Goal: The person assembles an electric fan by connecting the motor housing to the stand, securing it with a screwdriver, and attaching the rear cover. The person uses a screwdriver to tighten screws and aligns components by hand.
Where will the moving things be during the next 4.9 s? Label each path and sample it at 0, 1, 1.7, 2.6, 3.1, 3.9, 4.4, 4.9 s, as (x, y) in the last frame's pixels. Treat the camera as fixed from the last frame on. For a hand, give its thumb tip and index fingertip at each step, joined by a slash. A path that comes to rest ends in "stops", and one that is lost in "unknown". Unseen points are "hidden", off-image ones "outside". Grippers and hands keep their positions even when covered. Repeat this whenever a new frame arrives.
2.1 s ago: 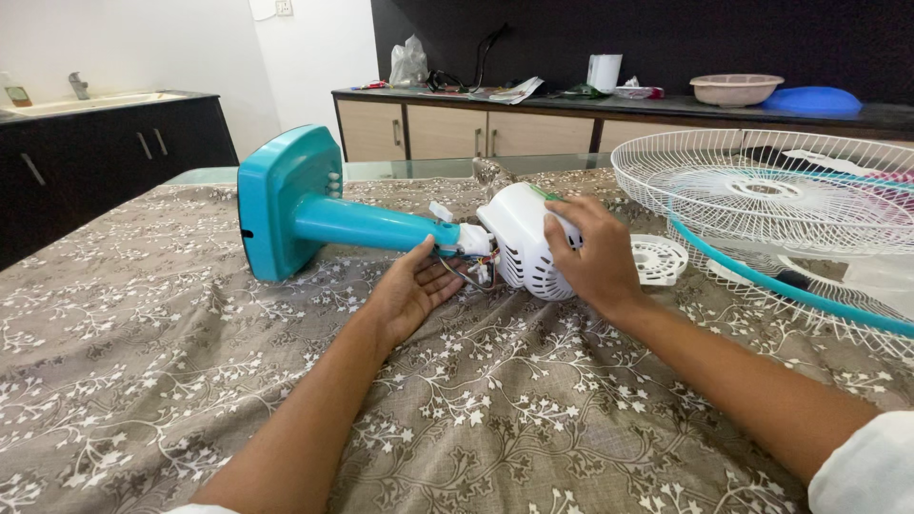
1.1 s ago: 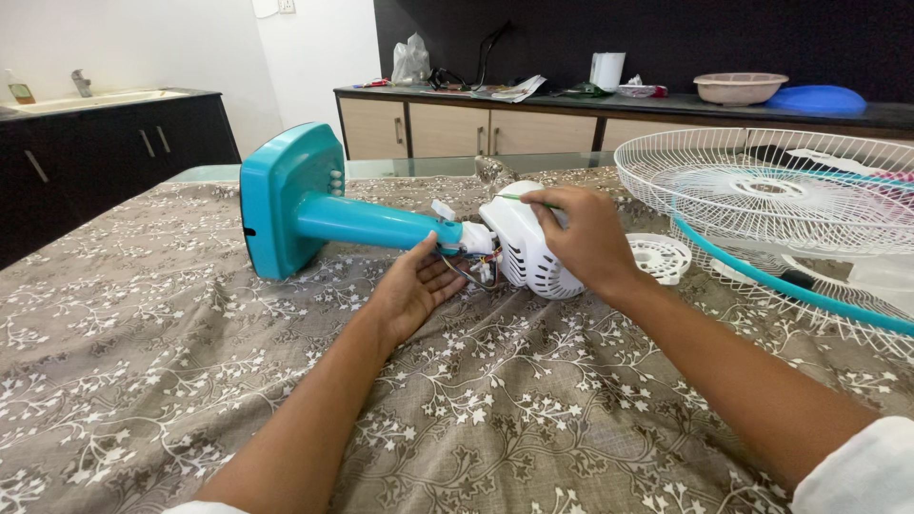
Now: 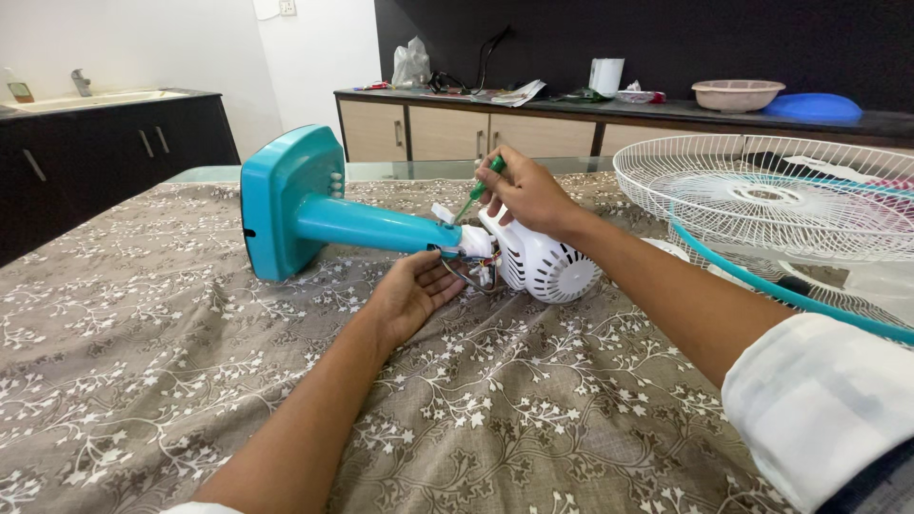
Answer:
green screwdriver: (480, 187) (473, 187) (474, 185) (463, 177) (462, 181) (465, 195) (463, 196) (457, 191)
right hand: (482, 171)/(483, 178) (471, 174)/(475, 176) (468, 177)/(474, 172) (447, 176)/(461, 172) (445, 181)/(460, 178) (466, 207)/(465, 200) (461, 209)/(466, 203) (462, 210)/(458, 203)

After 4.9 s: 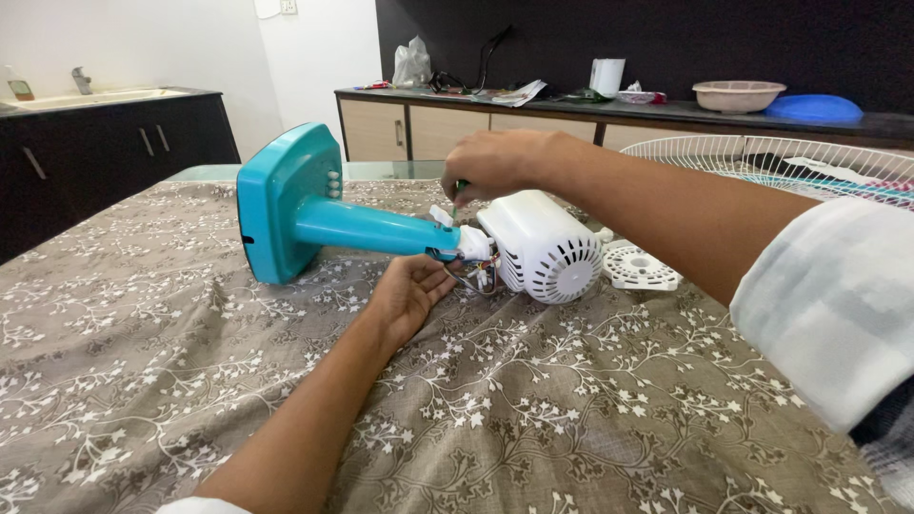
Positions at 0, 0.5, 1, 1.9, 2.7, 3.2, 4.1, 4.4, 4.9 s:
green screwdriver: (458, 191) (459, 191) (457, 193) (579, 203) (604, 213) (595, 216) (586, 229) (584, 222) (599, 217)
left hand: (437, 266)/(441, 255) (433, 265)/(437, 258) (434, 266)/(439, 256) (439, 252)/(442, 249) (441, 243)/(446, 242) (406, 232)/(390, 224) (403, 232)/(365, 232) (399, 230)/(363, 225) (393, 229)/(372, 222)
right hand: (463, 210)/(459, 203) (461, 209)/(459, 202) (463, 203)/(461, 201) (519, 276)/(576, 224) (538, 265)/(591, 219) (541, 299)/(581, 220) (524, 298)/(582, 241) (524, 299)/(582, 235) (538, 254)/(593, 241)

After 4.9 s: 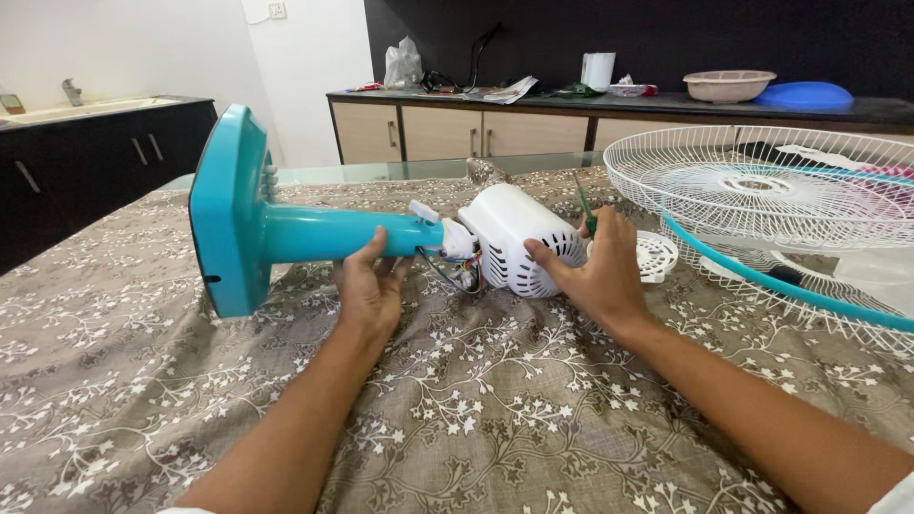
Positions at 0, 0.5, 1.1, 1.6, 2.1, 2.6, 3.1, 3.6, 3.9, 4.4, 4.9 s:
teal fan stand with white motor housing: (364, 233) (360, 246) (362, 239) (356, 228) (361, 224) (332, 239) (255, 252) (307, 236) (315, 241) (319, 224) (328, 212)
green screwdriver: (587, 211) (619, 227) (596, 229) (597, 233) (598, 240) (576, 233) (537, 248) (523, 253) (485, 227) (394, 178) (441, 161)
left hand: (381, 230)/(361, 223) (376, 229)/(354, 242) (378, 226)/(371, 232) (374, 222)/(382, 219) (382, 221)/(367, 220) (353, 224)/(343, 230) (286, 231)/(275, 243) (357, 220)/(368, 220) (412, 239)/(402, 226) (425, 247)/(418, 224) (424, 258)/(413, 240)
right hand: (526, 251)/(582, 236) (575, 223)/(589, 235) (556, 228)/(559, 237) (556, 248)/(557, 236) (568, 226)/(563, 237) (533, 259)/(554, 244) (503, 292)/(519, 265) (499, 296)/(515, 275) (450, 268)/(465, 251) (319, 242)/(376, 204) (397, 228)/(418, 184)

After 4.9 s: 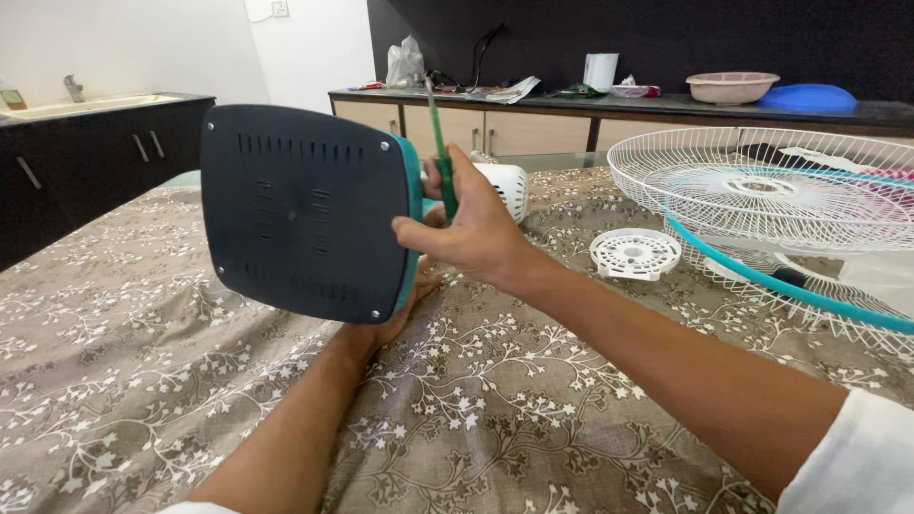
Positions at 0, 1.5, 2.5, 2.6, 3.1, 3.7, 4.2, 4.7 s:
teal fan stand with white motor housing: (328, 211) (481, 230) stops
green screwdriver: (443, 160) (592, 195) (604, 202) (604, 202) (606, 203) (605, 205) (608, 196) (610, 180)
left hand: (424, 258)/(414, 240) (431, 231)/(412, 215) (432, 233)/(414, 224) (430, 232)/(414, 222) (433, 234)/(415, 227) (433, 234)/(415, 227) (433, 234)/(415, 230) (448, 246)/(423, 223)
right hand: (399, 228)/(420, 183) (561, 222)/(576, 212) (594, 201)/(596, 210) (595, 200)/(595, 210) (594, 196)/(595, 205) (595, 198)/(594, 209) (599, 195)/(592, 203) (601, 187)/(601, 196)

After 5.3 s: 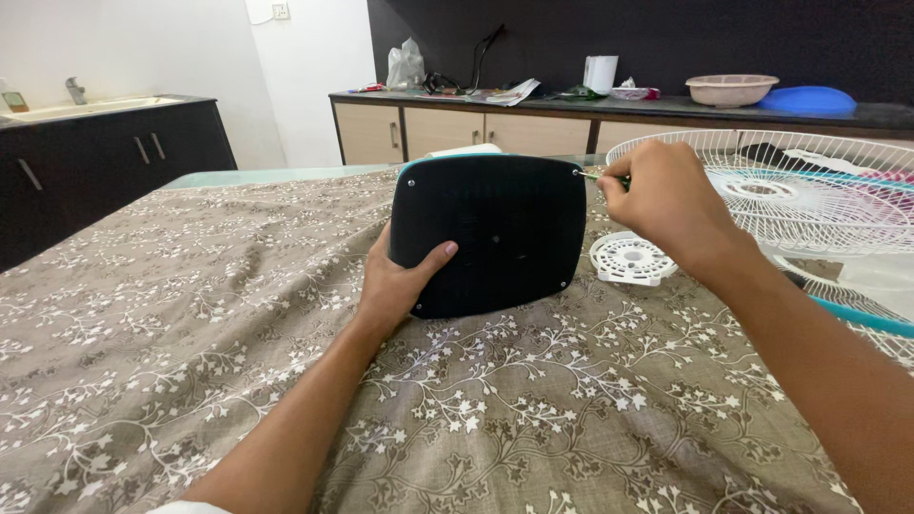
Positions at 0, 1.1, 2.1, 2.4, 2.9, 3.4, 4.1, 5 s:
right hand: (607, 186)/(605, 189) (606, 180)/(602, 177) (605, 171)/(608, 185) (598, 179)/(599, 176) (605, 184)/(597, 172) (599, 170)/(613, 197) (591, 175)/(604, 172) (599, 179)/(595, 171)

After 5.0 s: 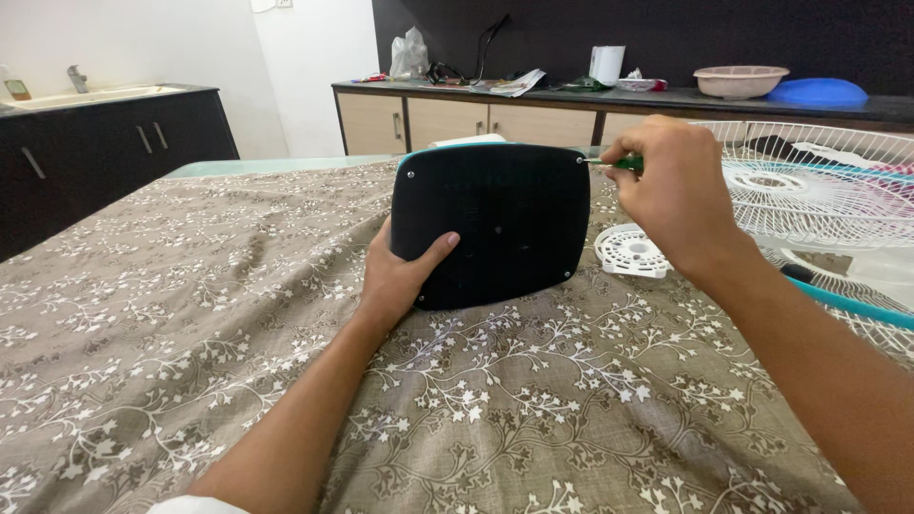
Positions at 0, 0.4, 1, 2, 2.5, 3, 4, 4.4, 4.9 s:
right hand: (606, 169)/(602, 160) (615, 153)/(622, 182) (602, 172)/(598, 157) (605, 164)/(610, 175) (604, 173)/(604, 163) (603, 166)/(606, 167) (615, 158)/(627, 189) (609, 174)/(623, 160) (605, 165)/(623, 184)

